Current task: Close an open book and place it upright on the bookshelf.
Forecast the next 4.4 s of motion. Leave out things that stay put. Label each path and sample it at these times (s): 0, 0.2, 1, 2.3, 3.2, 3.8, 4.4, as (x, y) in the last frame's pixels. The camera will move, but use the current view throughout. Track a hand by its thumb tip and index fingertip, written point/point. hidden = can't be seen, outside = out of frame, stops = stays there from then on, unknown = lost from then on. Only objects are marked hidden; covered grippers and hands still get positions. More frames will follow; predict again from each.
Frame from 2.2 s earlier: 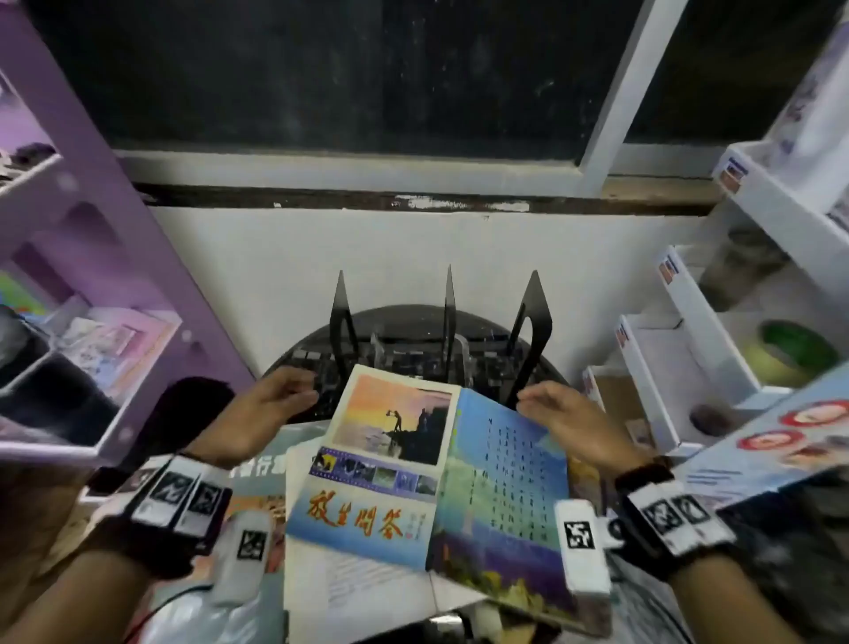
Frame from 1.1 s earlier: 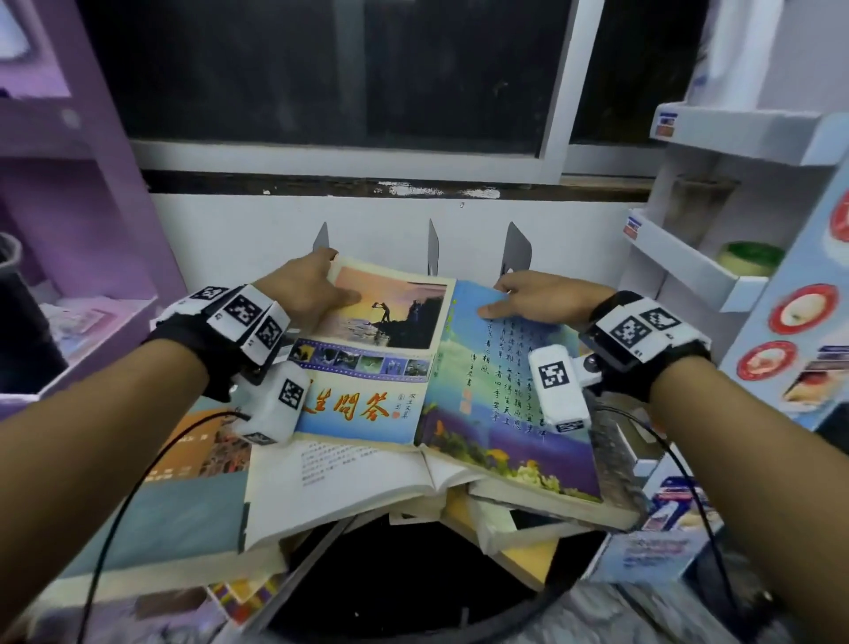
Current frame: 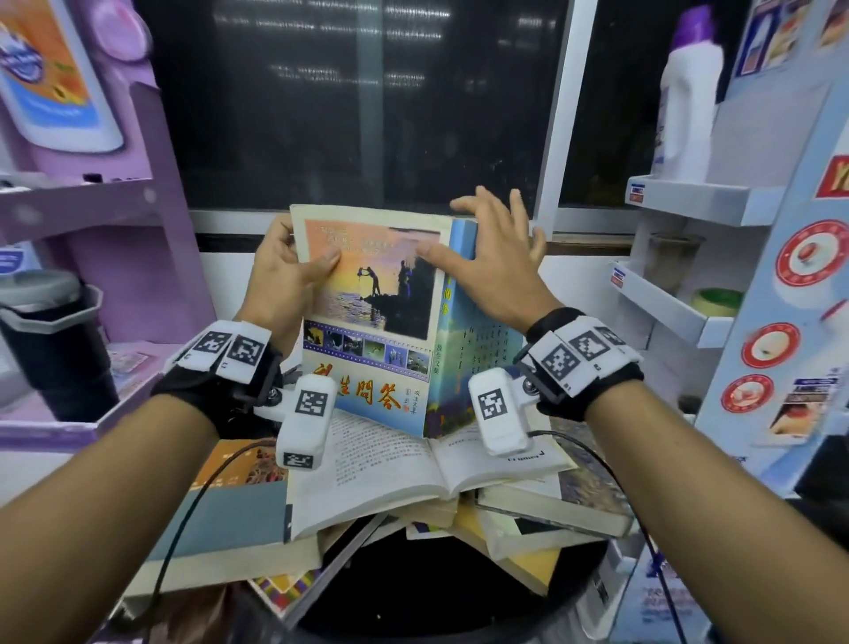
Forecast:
blue paperback with sunset cover: (398, 325) (393, 330) (421, 354) (395, 332) (387, 271) (370, 301) (356, 322)
left hand: (336, 254)/(321, 229) (342, 261)/(326, 235) (403, 240)/(397, 225) (365, 219)/(368, 211) (335, 263)/(340, 261) (342, 285)/(347, 280) (340, 284)/(350, 277)
right hand: (418, 242)/(450, 212) (404, 256)/(479, 197) (423, 257)/(426, 229) (417, 265)/(397, 231) (403, 227)/(395, 216) (378, 264)/(379, 243) (346, 294)/(351, 272)

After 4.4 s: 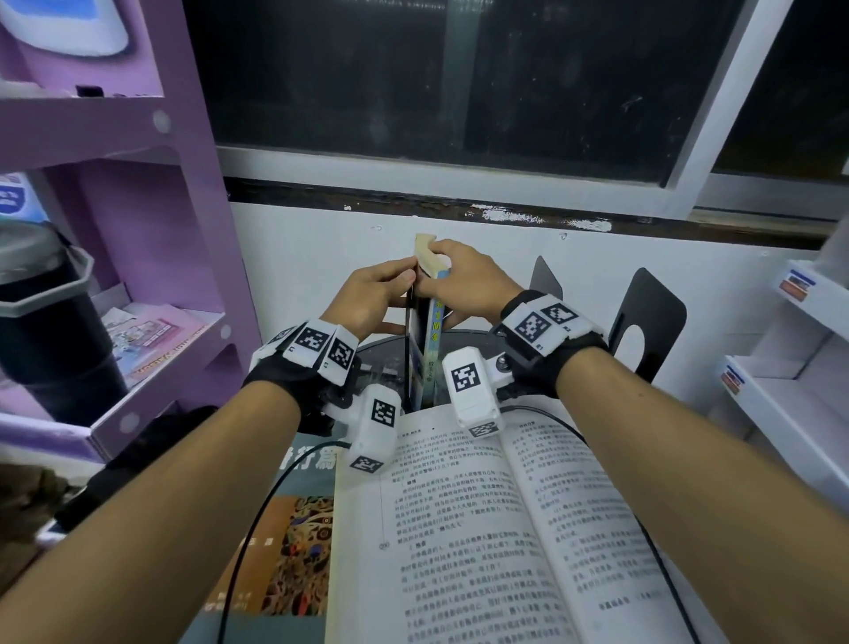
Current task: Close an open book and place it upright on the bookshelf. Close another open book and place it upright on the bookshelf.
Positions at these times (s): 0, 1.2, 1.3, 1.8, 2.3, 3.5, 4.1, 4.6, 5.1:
blue paperback with sunset cover: (427, 325) (414, 328) (414, 330) (425, 338) (487, 412) stops
pale yellow paperback: (528, 524) (528, 524) (528, 524) (528, 524) (528, 524) (521, 513) (556, 494) (561, 410) (569, 421)
left hand: (411, 272)/(424, 261) (406, 275)/(422, 261) (406, 275)/(421, 261) (413, 277)/(422, 275) (416, 322)/(411, 311) (404, 469)/(397, 428) (460, 415)/(469, 359) (506, 343)/(499, 265) (496, 293)/(483, 255)
right hand: (417, 285)/(424, 252) (407, 335)/(413, 242) (408, 340)/(410, 246) (409, 343)/(420, 253) (446, 361)/(456, 299) (593, 465)/(622, 442) (660, 495)/(633, 441) (662, 367)/(701, 259) (740, 276)/(780, 189)

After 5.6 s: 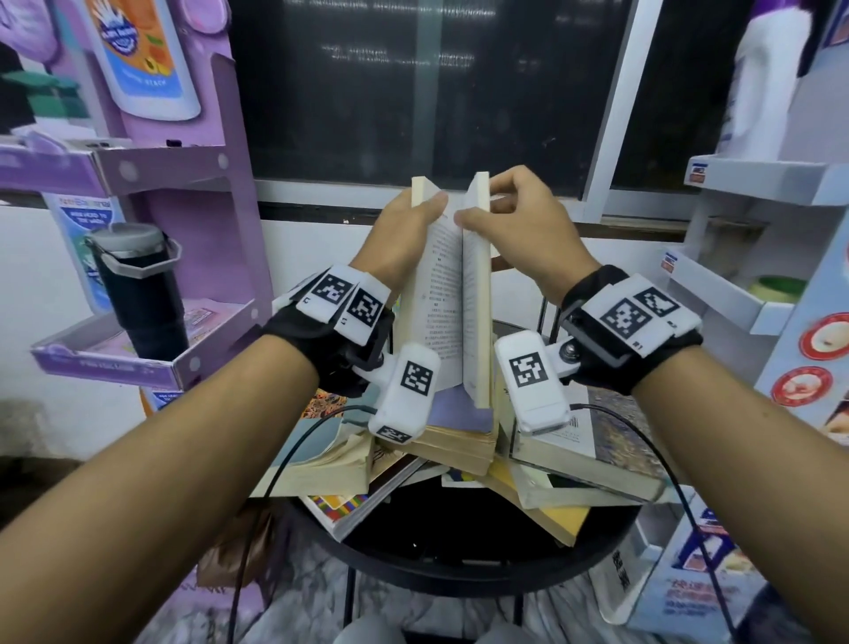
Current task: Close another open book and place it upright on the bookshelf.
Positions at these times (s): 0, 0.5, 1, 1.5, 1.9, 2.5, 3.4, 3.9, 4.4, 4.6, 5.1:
pale yellow paperback: (454, 292) (438, 293) (429, 295) (414, 295) (418, 298) (420, 301) (448, 262) (429, 261) (414, 280) (412, 285) (411, 291)
left hand: (444, 190)/(453, 206) (450, 212)/(459, 204) (403, 211)/(413, 211) (369, 217)/(373, 218) (372, 219)/(386, 220) (377, 211)/(388, 215) (407, 239)/(405, 233) (400, 252)/(408, 244) stops
right hand: (459, 207)/(481, 192) (415, 250)/(442, 201) (446, 245)/(483, 200) (426, 251)/(450, 229) (428, 251)/(421, 219) (432, 244)/(423, 211) (461, 216)/(464, 197) (436, 220)/(439, 202) (410, 243)/(420, 225) (405, 250)/(414, 232) (405, 272)/(415, 241)

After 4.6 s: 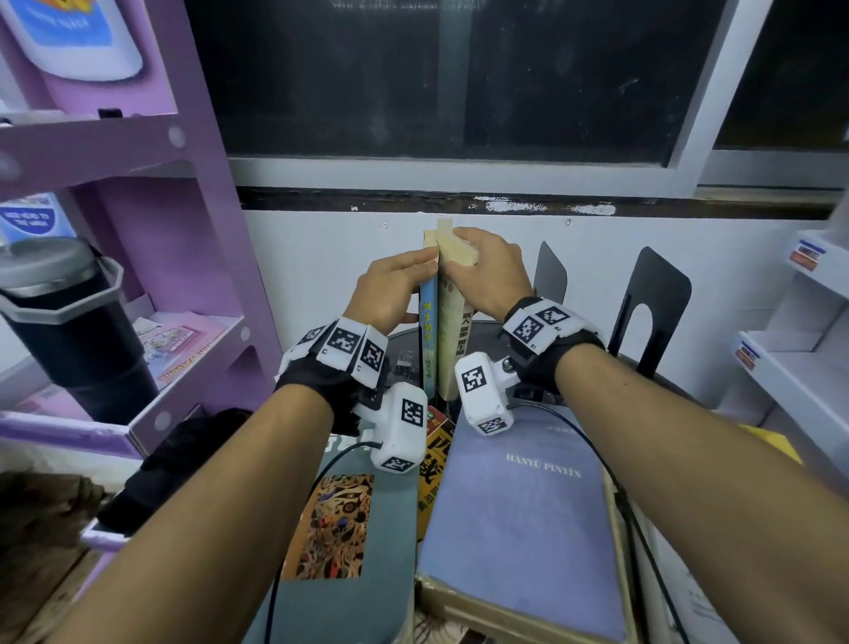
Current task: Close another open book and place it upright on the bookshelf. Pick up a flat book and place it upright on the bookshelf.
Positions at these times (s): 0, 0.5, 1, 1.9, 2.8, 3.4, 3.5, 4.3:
pale yellow paperback: (451, 309) (451, 320) (445, 323) (445, 331) (404, 515) stops
thick teal and orange book: (334, 538) (334, 538) (334, 538) (334, 538) (315, 506) (318, 506) (318, 503) (298, 410)
left hand: (432, 263)/(440, 249) (431, 263)/(440, 248) (433, 262)/(438, 248) (407, 269)/(413, 262) (282, 412)/(268, 402) (276, 456)/(256, 421) (276, 458)/(253, 414) (213, 359)/(203, 315)
right hand: (440, 258)/(451, 229) (441, 291)/(451, 242) (435, 335)/(447, 244) (428, 326)/(454, 253) (348, 422)/(398, 411) (358, 465)/(404, 449) (362, 465)/(404, 434) (349, 367)/(393, 252)

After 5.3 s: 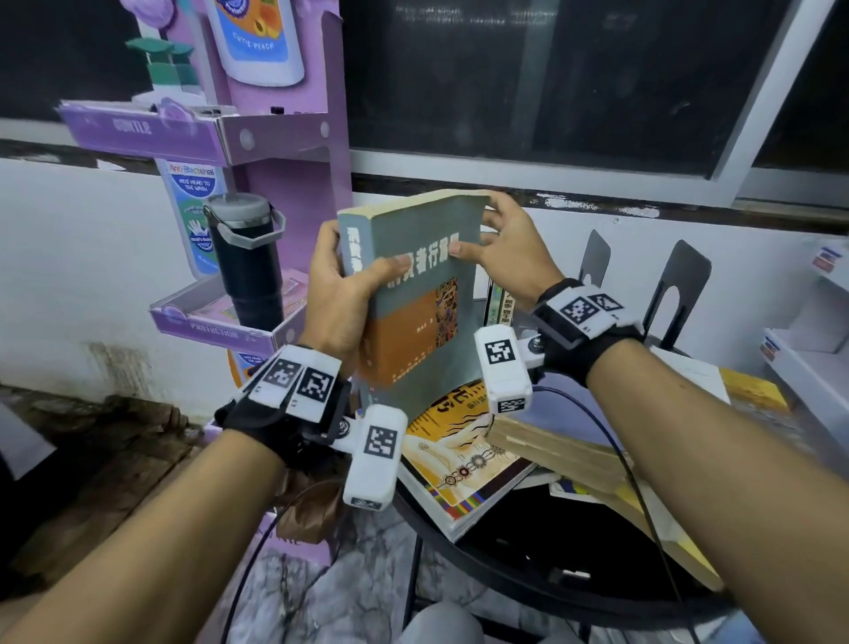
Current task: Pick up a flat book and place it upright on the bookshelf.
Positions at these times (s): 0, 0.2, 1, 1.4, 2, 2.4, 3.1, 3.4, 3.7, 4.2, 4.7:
thick teal and orange book: (414, 303) (416, 305) (442, 321) (454, 321) (451, 318) (437, 310) (518, 257) (575, 252) (619, 253) (605, 243) (579, 237)
left hand: (409, 266)/(379, 231) (433, 265)/(407, 227) (429, 232)/(434, 218) (454, 215)/(449, 206) (432, 216)/(447, 217) (424, 213)/(407, 199) (503, 137)/(488, 126) (544, 131)/(539, 130) (514, 184)/(506, 181) (536, 223)/(523, 211) (525, 234)/(516, 222)
right hand: (444, 247)/(466, 208) (440, 245)/(473, 201) (438, 235)/(433, 210) (450, 255)/(474, 207) (458, 265)/(459, 218) (451, 254)/(464, 209) (534, 180)/(552, 145) (600, 160)/(621, 127) (627, 159)/(653, 130) (616, 162)/(639, 135) (596, 170)/(612, 147)

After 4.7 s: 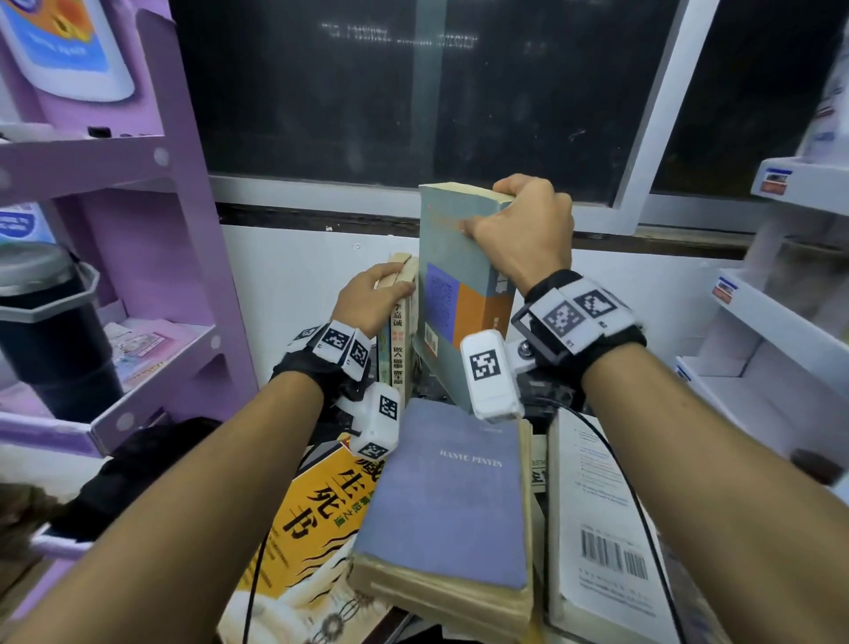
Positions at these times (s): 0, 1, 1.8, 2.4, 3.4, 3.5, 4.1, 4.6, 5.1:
thick teal and orange book: (462, 295) (430, 321) (420, 326) (416, 324) (421, 335) stops
thick lavender book: (448, 498) (448, 498) (448, 498) (448, 498) (448, 498) (448, 498) (449, 518) (458, 516) (454, 443)
left hand: (411, 283)/(405, 266) (411, 277)/(403, 262) (397, 278)/(394, 261) (389, 283)/(394, 265) (402, 355)/(383, 357) (405, 371)/(393, 374) (442, 458)/(406, 434) (441, 456)/(415, 440) (421, 395)/(382, 347)
right hand: (475, 213)/(493, 185) (421, 265)/(447, 243) (397, 326)/(433, 254) (389, 324)/(426, 257) (450, 380)/(495, 379) (458, 390)/(496, 403) (464, 460)/(503, 446) (468, 462)/(527, 455) (458, 392)/(515, 348)

